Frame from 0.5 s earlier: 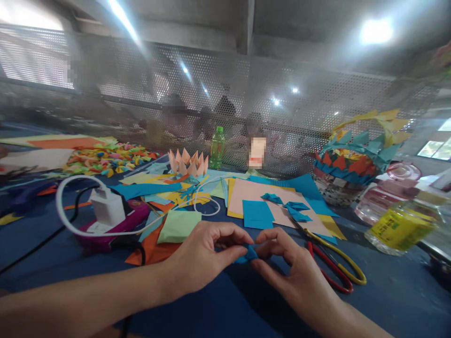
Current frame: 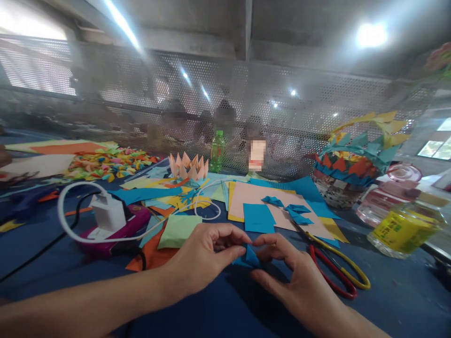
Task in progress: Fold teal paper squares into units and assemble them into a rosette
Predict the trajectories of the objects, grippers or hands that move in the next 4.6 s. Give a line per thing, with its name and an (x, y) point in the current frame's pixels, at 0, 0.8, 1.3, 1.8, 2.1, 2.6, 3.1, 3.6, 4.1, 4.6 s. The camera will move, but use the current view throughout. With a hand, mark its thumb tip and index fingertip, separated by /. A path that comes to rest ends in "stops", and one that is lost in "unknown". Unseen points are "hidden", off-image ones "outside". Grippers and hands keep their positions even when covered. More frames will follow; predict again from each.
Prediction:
folded teal paper unit: (249, 257) (248, 258) (248, 258) (249, 249) (250, 251) (256, 247) (254, 251) (253, 252) (254, 260) (254, 260)
left hand: (245, 250)/(252, 246) (245, 251)/(252, 248) (245, 253)/(254, 250) (250, 264)/(249, 260) (250, 258)/(241, 266) (251, 250)/(243, 259) (247, 253)/(237, 270) (246, 256)/(240, 268) (246, 261)/(238, 272) (250, 265)/(237, 275)
right hand: (255, 270)/(253, 246) (253, 265)/(252, 247) (253, 265)/(252, 265) (259, 253)/(264, 265) (258, 254)/(263, 267) (265, 252)/(268, 262) (262, 251)/(267, 265) (258, 256)/(263, 268) (253, 272)/(256, 278) (253, 271)/(260, 284)

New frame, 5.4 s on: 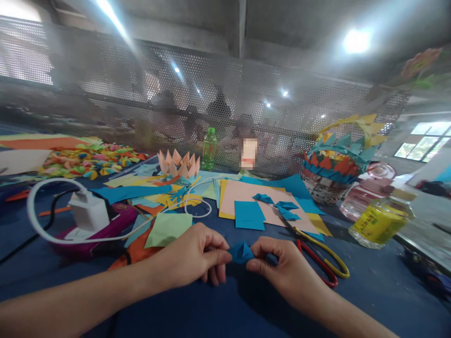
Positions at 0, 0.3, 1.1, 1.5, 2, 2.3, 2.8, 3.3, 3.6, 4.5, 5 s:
folded teal paper unit: (241, 253) (242, 247) (237, 267) (234, 265) (234, 266) (233, 267) (231, 269) (234, 266) (236, 262) stops
left hand: (235, 259)/(224, 270) (231, 251)/(218, 259) (231, 264)/(233, 258) (227, 269)/(234, 257) (225, 265)/(234, 261) (225, 260)/(233, 263) (223, 259)/(232, 267) (221, 263)/(229, 277) (216, 266)/(225, 285) (209, 272)/(220, 279) (217, 279)/(229, 292)
right hand: (246, 261)/(257, 270) (248, 254)/(253, 263) (244, 263)/(243, 260) (247, 272)/(244, 269) (246, 268)/(241, 260) (245, 265)/(240, 265) (246, 263)/(241, 267) (248, 262)/(238, 272) (253, 265)/(238, 275) (255, 267)/(250, 285) (254, 264)/(248, 281)

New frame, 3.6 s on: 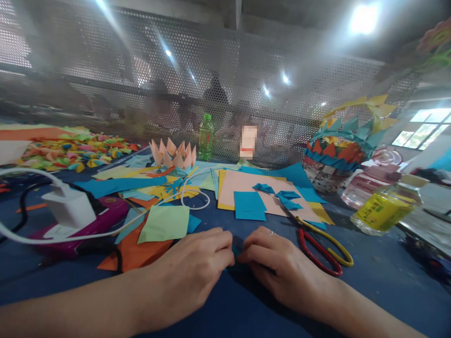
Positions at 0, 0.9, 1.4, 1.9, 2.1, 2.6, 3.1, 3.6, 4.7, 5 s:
folded teal paper unit: (236, 255) (237, 257) (239, 256) (234, 252) (231, 260) (227, 267) (281, 194) (269, 199) hidden hidden
teal paper square: (249, 205) (249, 205) (249, 205) (249, 205) (249, 205) (249, 205) (249, 205) (249, 205) (245, 205) (226, 212)
left hand: (215, 260)/(225, 280) (207, 267)/(219, 274) (216, 275)/(229, 287) (208, 270)/(222, 287) (213, 253)/(232, 267) (224, 238)/(233, 242) (217, 224)/(226, 223) (197, 202)/(203, 208) (215, 226)/(217, 235) (223, 205)/(227, 224)
right hand: (254, 258)/(238, 269) (256, 260)/(252, 278) (255, 257)/(250, 275) (239, 255)/(236, 249) (235, 259)/(237, 251) (242, 264)/(241, 261) (278, 197)/(276, 200) (275, 206)/(267, 207) (252, 203)/(245, 204) (246, 215)/(232, 210)

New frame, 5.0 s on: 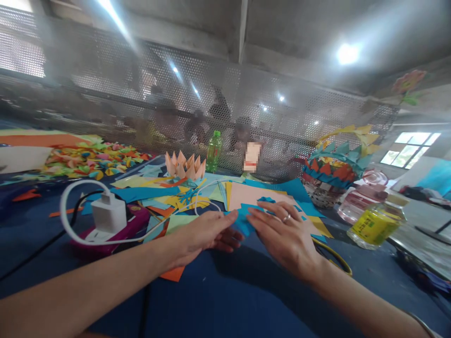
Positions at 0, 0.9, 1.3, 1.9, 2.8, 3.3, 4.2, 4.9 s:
teal paper square: (243, 222) (246, 248) (254, 239) (251, 238) (251, 242) stops
left hand: (243, 215)/(242, 232) (251, 248)/(250, 253) (263, 243)/(254, 255) (258, 248)/(252, 256) (261, 244)/(252, 255) (263, 248)/(254, 258) (263, 244)/(255, 259) (261, 257)/(252, 265)
right hand: (260, 225)/(247, 220) (256, 252)/(262, 256) (262, 242)/(275, 255) (263, 237)/(271, 248) (261, 237)/(269, 256) (262, 238)/(276, 257) (263, 237)/(275, 257) (255, 251)/(257, 260)

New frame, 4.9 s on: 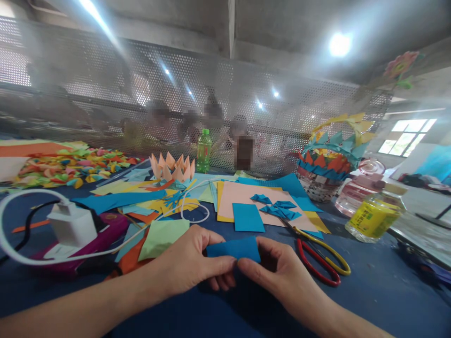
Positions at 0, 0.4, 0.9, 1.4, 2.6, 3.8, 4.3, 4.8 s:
teal paper square: (234, 251) (235, 252) (232, 250) (225, 235) (241, 244) (238, 238) (237, 239) (234, 237)
left hand: (244, 265)/(236, 274) (242, 267)/(235, 274) (238, 266)/(229, 273) (231, 251)/(222, 257) (235, 255)/(218, 261) (232, 223)/(225, 227) (227, 232)/(222, 231) (238, 247)/(231, 255)
right hand: (238, 258)/(241, 268) (237, 267)/(231, 275) (240, 261)/(245, 272) (254, 233)/(259, 246) (244, 249)/(248, 264) (255, 234)/(263, 251) (254, 236)/(262, 252) (253, 237)/(257, 251)

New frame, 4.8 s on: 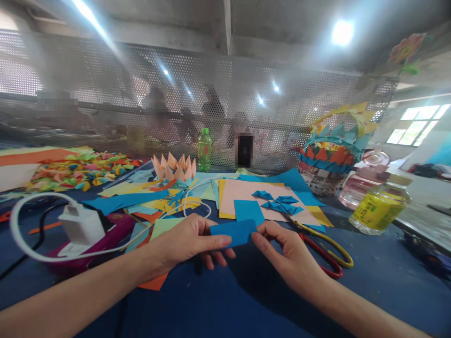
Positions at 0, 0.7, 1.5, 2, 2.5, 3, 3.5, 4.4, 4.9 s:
left hand: (237, 241)/(232, 250) (238, 240)/(232, 254) (236, 240)/(230, 256) (235, 242)/(227, 253) (235, 237)/(227, 251) (236, 240)/(229, 254) (238, 244)/(231, 259) (238, 245)/(229, 259) (240, 248)/(223, 263)
right hand: (252, 232)/(257, 245) (253, 233)/(252, 228) (253, 232)/(254, 224) (257, 226)/(256, 228) (254, 231)/(252, 232) (250, 233)/(255, 242) (251, 232)/(261, 246) (241, 247)/(242, 260) (241, 252)/(251, 265)

